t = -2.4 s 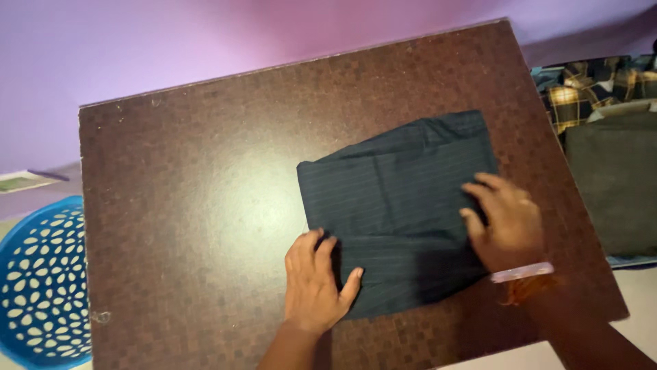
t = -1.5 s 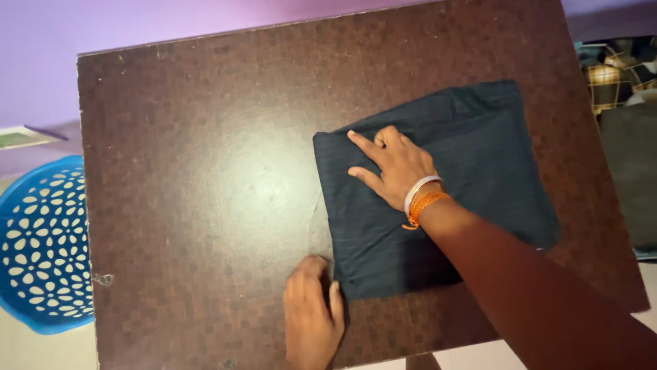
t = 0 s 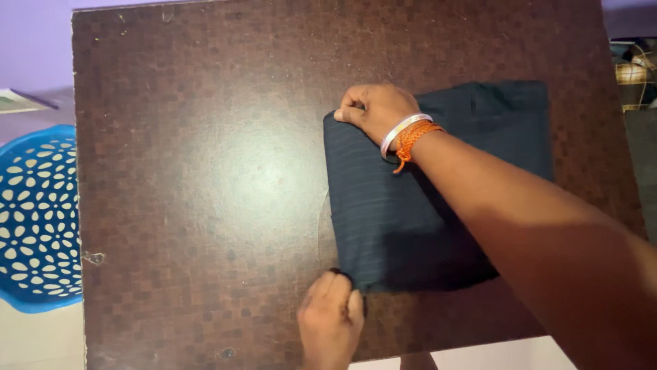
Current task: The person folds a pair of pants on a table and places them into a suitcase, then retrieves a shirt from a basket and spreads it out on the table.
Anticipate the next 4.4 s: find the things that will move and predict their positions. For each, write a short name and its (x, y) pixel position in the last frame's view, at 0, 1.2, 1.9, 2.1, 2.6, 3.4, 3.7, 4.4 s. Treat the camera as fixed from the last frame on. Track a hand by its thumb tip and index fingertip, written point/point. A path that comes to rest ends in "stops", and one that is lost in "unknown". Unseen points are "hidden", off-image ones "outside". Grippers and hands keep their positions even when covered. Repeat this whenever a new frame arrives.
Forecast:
dark navy pinstriped pants: (436, 190) (489, 178) stops
left hand: (354, 290)/(346, 295) (420, 229)/(396, 177) (414, 230)/(391, 178) (414, 231)/(390, 179) (453, 195)/(430, 144) (416, 226)/(395, 177) (406, 231)/(386, 177) (401, 239)/(384, 185)
right hand: (336, 116)/(346, 115) (486, 175)/(506, 129) (479, 176)/(511, 129) (449, 204)/(467, 154) (453, 202)/(472, 152) (450, 203)/(468, 156) (502, 167)/(523, 125) (448, 188)/(465, 137)

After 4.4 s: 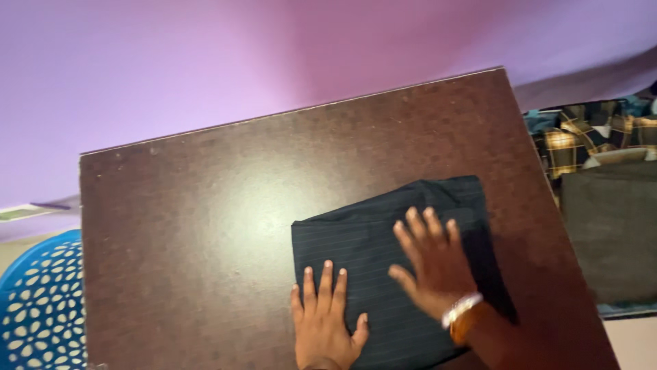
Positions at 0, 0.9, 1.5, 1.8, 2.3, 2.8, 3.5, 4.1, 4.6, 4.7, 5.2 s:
dark navy pinstriped pants: (400, 275) (400, 275) (400, 275) (391, 266) (393, 267) (402, 276) (426, 277) (425, 278) (432, 270) (435, 269) (434, 277)
left hand: (361, 317)/(341, 268) (358, 311)/(335, 269) (359, 310)/(337, 268) (360, 312)/(337, 267) (361, 310)/(337, 267) (358, 308)/(338, 264) (318, 267)/(364, 267) (355, 303)/(321, 284) (358, 359)/(366, 340) (356, 365)/(362, 341) outside/(357, 357)
right hand: (391, 267)/(398, 221) (439, 264)/(458, 223) (464, 247)/(489, 232) (462, 252)/(486, 259) (466, 245)/(496, 251) (466, 266)/(473, 248) (345, 309)/(341, 248) (539, 308)/(557, 284) (513, 342)/(510, 330) (507, 342)/(497, 329) (393, 329)/(390, 314)

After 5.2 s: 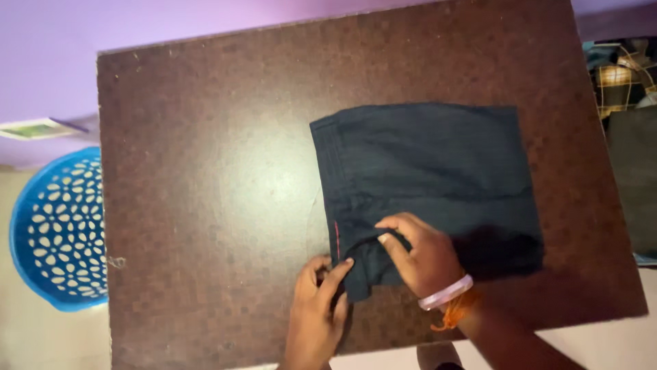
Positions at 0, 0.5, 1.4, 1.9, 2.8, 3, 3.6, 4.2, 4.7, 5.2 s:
dark navy pinstriped pants: (429, 193) (426, 202) (421, 196) (413, 199) (484, 206) (589, 187) (604, 179) (588, 170) (581, 169) (576, 164)
left hand: (334, 297)/(342, 262) (350, 280)/(350, 268) (360, 253)/(355, 218) (355, 222)/(312, 198) (426, 192)/(405, 152) (526, 160)/(509, 112) (555, 197)/(509, 148) (561, 246)/(539, 165) (529, 249)/(515, 179) (524, 237)/(521, 201)
right hand: (380, 236)/(380, 224) (386, 239)/(385, 231) (372, 288)/(369, 267) (505, 200)/(534, 173) (562, 197)/(580, 155) outside outside (620, 154)/(649, 132) (617, 204)/(654, 185) (612, 203)/(653, 189)

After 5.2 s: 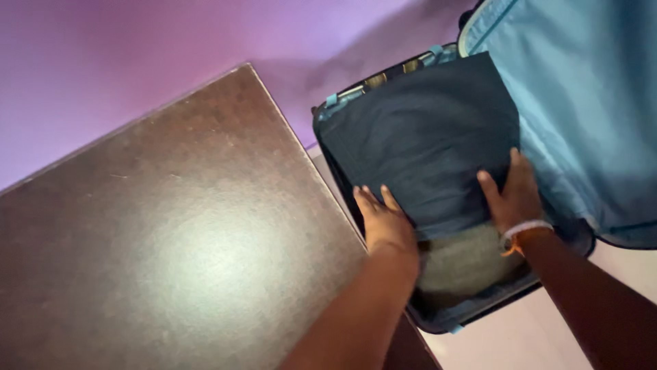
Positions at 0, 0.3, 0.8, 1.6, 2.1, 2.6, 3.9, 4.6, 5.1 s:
dark navy pinstriped pants: (429, 147) (434, 134) (392, 98) (392, 98) (392, 98) (392, 98) hidden hidden hidden
left hand: (402, 237)/(392, 199) (392, 232)/(383, 182) (377, 176)/(342, 128) (88, 235)/(44, 211) outside outside outside outside outside
right hand: (481, 173)/(516, 147) (482, 169)/(523, 148) (433, 137)/(455, 94) (199, 167)/(196, 117) (105, 214)/(100, 163) (30, 266)/(27, 214) outside outside outside

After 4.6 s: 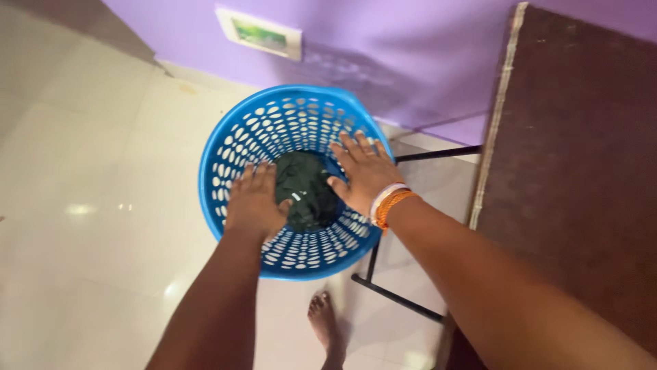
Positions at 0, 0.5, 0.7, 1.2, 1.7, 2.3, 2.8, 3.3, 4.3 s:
dark green shirt: (306, 191) (306, 191) (306, 191) (294, 189) (296, 188) (300, 186) (295, 194) (312, 123) (648, 208)
left hand: (288, 202)/(270, 164) (287, 198)/(276, 169) (289, 202)/(279, 175) (287, 210)/(283, 192) (287, 205)/(285, 201) (286, 202)/(285, 199) (283, 222)/(264, 195) (302, 121)/(296, 102) outside
right hand: (331, 180)/(334, 142) (311, 186)/(314, 162) (307, 194)/(310, 174) (308, 214)/(310, 199) (321, 216)/(319, 204) (320, 213)/(318, 201) (315, 177)/(316, 176) (339, 128)/(333, 80) outside

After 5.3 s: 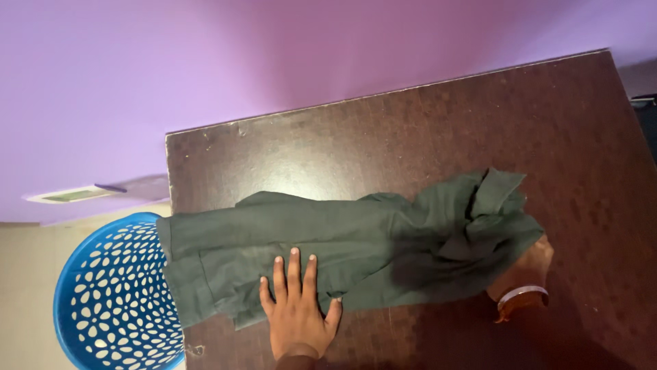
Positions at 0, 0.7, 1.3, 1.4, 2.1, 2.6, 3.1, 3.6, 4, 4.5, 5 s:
dark green shirt: (354, 252) (349, 248) (353, 246) (354, 248) (353, 257) (403, 231) (410, 236) (413, 211) (412, 209) (405, 197) (456, 225)
left hand: (335, 299)/(311, 255) (336, 295)/(310, 255) (337, 295)/(310, 255) (337, 296)/(311, 254) (337, 299)/(317, 255) (342, 293)/(311, 257) (343, 294)/(314, 273) (342, 293)/(315, 268) (341, 293)/(313, 265) (365, 306)/(346, 281) (407, 256)/(393, 217)
right hand: (470, 244)/(481, 237) (476, 239)/(495, 223) (470, 229)/(487, 217) (472, 228)/(488, 217) (535, 199)/(562, 154) outside (468, 176)/(461, 171) (451, 225)/(451, 200) (426, 292)/(428, 245) (435, 245)/(421, 235) (448, 225)/(478, 222)

